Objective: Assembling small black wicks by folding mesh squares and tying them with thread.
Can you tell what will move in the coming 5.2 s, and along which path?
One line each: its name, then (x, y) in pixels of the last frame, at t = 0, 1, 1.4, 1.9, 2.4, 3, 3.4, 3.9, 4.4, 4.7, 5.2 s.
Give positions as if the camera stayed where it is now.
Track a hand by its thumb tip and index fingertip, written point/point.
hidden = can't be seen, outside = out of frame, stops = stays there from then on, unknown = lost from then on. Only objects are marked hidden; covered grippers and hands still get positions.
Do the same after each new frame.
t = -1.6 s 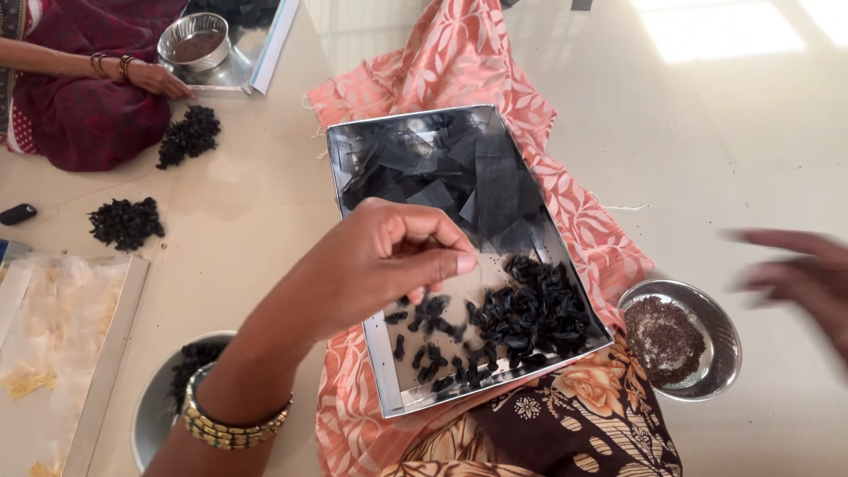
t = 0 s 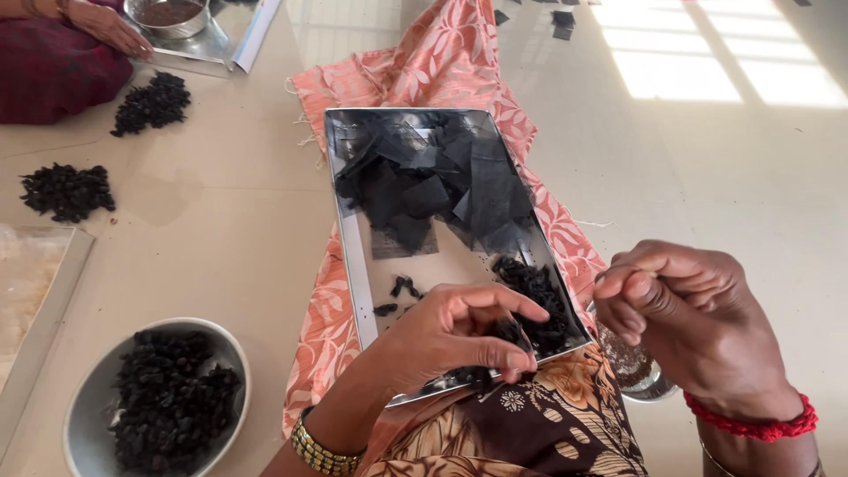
strung bunch of black wicks: (506, 331) (428, 388) (433, 380) (423, 366) (422, 328) (431, 324) (428, 321) (435, 319) (419, 290) (379, 278) (440, 362)
small black folded wick: hidden (414, 295) (414, 295) (421, 288) (437, 298) (460, 313) hidden hidden hidden hidden hidden
left hand: (524, 358)/(545, 333) (459, 397)/(462, 401) (462, 382)/(462, 388) (452, 364)/(457, 371) (443, 321)/(450, 324) (455, 324)/(459, 325) (449, 319)/(449, 320) (468, 323)/(465, 321) (450, 284)/(451, 279) (410, 268)/(410, 265) (469, 380)/(467, 383)
right hand: (633, 279)/(604, 288) (745, 382)/(741, 368) (447, 296)/(425, 282) (429, 291)/(425, 288) (472, 326)/(459, 319) (471, 322)/(479, 279) (473, 324)/(464, 288) (497, 320)/(484, 319) (450, 394)/(423, 364) (508, 373)/(495, 392) (577, 289)/(561, 294)

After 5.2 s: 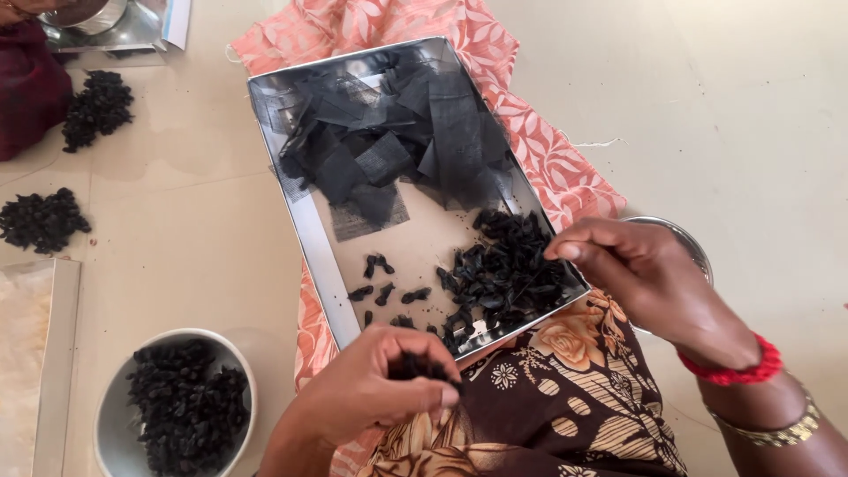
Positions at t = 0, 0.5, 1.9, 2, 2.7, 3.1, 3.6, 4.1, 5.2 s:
strung bunch of black wicks: (417, 368) (422, 339) (374, 377) (377, 376) (393, 366) (380, 365) (371, 362) (381, 364) (388, 356)
left hand: (450, 386)/(451, 385) (460, 339)/(461, 336) (415, 375)/(425, 375) (418, 371)/(426, 372) (425, 351)/(432, 340) (411, 351)/(413, 342) (405, 350)/(400, 344) (415, 353)/(413, 345) (413, 345)/(418, 342)
right hand: (565, 257)/(549, 262) (518, 324)/(508, 307) (449, 341)/(443, 337) (449, 337)/(445, 333) (445, 347)/(439, 341) (449, 377)/(418, 333) (435, 348)/(415, 327) (451, 332)/(444, 347) (460, 388)/(449, 395)

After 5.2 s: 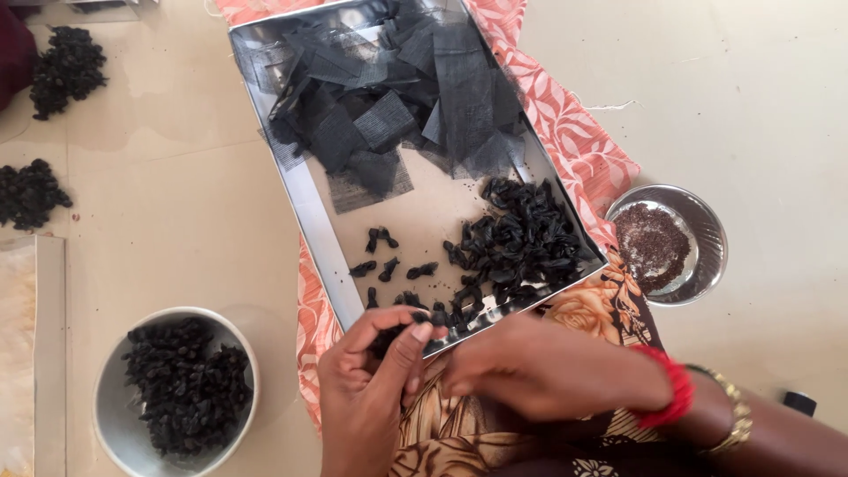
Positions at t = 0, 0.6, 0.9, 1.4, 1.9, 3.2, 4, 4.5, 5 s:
strung bunch of black wicks: (392, 339) (399, 334) (421, 346) (404, 341) (406, 349) (392, 347) (410, 367) (396, 355) (375, 352)
left hand: (419, 328)/(424, 324) (422, 331)/(423, 331) (441, 335)/(441, 326) (411, 324)/(425, 311) (424, 343)/(433, 336) (412, 337)/(421, 328) (451, 365)/(448, 357) (444, 353)/(430, 345) (404, 351)/(405, 342)
right hand: (470, 373)/(459, 381) (500, 326)/(494, 335) (481, 293)/(459, 281) (486, 347)/(432, 333) (658, 253)/(608, 249) (600, 283)/(556, 280) (682, 289)/(633, 292) (529, 401)/(505, 402) (594, 268)/(570, 249)

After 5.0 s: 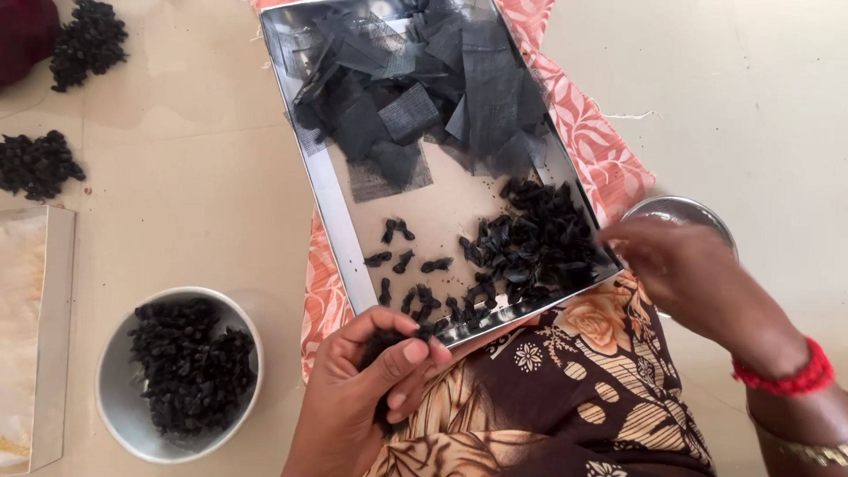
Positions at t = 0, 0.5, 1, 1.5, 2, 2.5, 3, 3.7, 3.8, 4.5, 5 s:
strung bunch of black wicks: (384, 346) (374, 344) (392, 347) (381, 347) (398, 384) (432, 382) (377, 341) (406, 350) (405, 348) (410, 342) (410, 338)
small black folded wick: (436, 265) (436, 265) (436, 265) (436, 265) (436, 265) hidden hidden (440, 327) (441, 326) hidden hidden
left hand: (413, 345)/(414, 337) (408, 344)/(406, 333) (416, 336)/(426, 320) (392, 340)/(403, 329) (439, 381)/(436, 372) (464, 389)/(467, 386) (399, 327)/(407, 331) (440, 347)/(444, 341) (439, 345)/(444, 336) (437, 345)/(434, 340) (442, 337)/(444, 329)
right hand: (603, 271)/(580, 251) (505, 389)/(481, 392) (462, 347)/(398, 301) (622, 285)/(569, 275) (711, 326)/(671, 320) (443, 286)/(408, 271) (449, 317)/(437, 310) (459, 345)/(454, 297) (459, 342)/(458, 290) (465, 342)/(448, 325) (474, 391)/(462, 395)

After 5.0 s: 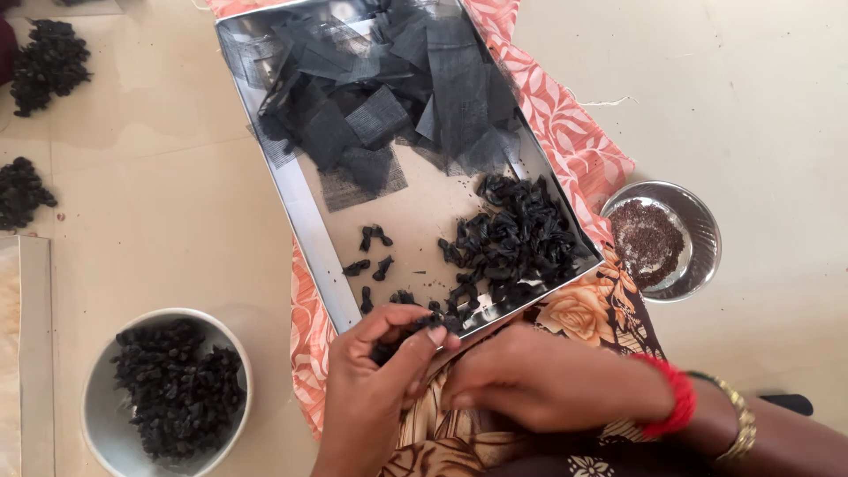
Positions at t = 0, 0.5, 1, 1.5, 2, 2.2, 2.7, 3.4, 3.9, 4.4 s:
strung bunch of black wicks: (401, 339) (418, 343) (426, 352) (421, 346) (410, 337) (387, 340) (427, 354) (378, 343) (383, 346) (350, 347)
left hand: (435, 336)/(436, 328) (444, 345)/(445, 338) (449, 353)/(455, 338) (448, 339)/(445, 328) (422, 329)/(433, 320) (400, 333)/(406, 325) (452, 347)/(461, 341) (403, 331)/(404, 324) (410, 346)/(412, 336) (379, 342)/(379, 334)
right hand: (468, 391)/(457, 395) (497, 283)/(480, 275) (490, 325)/(472, 323) (496, 322)/(483, 314) (502, 343)/(442, 329) (609, 268)/(573, 270) (505, 369)/(462, 313) (627, 258)/(604, 245) (451, 389)/(451, 375) (562, 255)/(538, 243)

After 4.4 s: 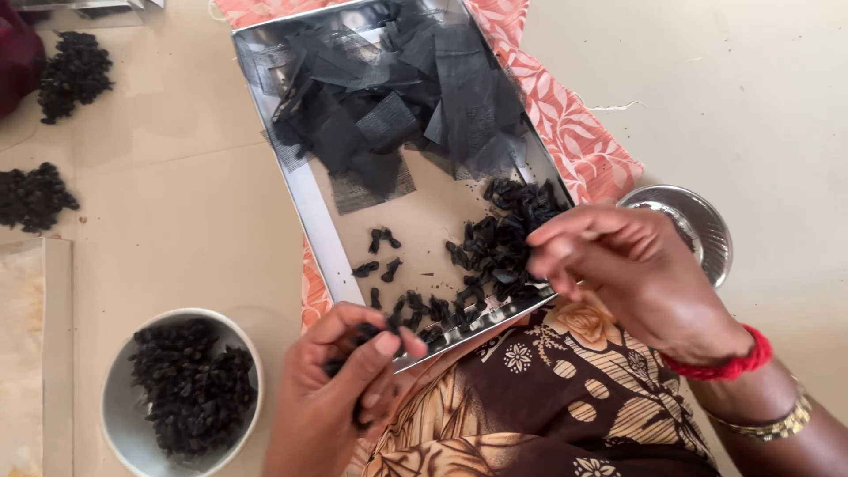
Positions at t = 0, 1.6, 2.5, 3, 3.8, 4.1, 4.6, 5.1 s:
strung bunch of black wicks: (358, 344) (389, 355) (397, 355) (394, 343) (389, 357) (402, 355) (402, 366) (382, 348)
left hand: (386, 339)/(386, 332) (417, 349)/(421, 342) (427, 347)/(430, 336) (407, 333)/(421, 318) (411, 354)/(425, 347) (418, 357)/(431, 346) (427, 366)/(441, 356) (402, 337)/(401, 316)

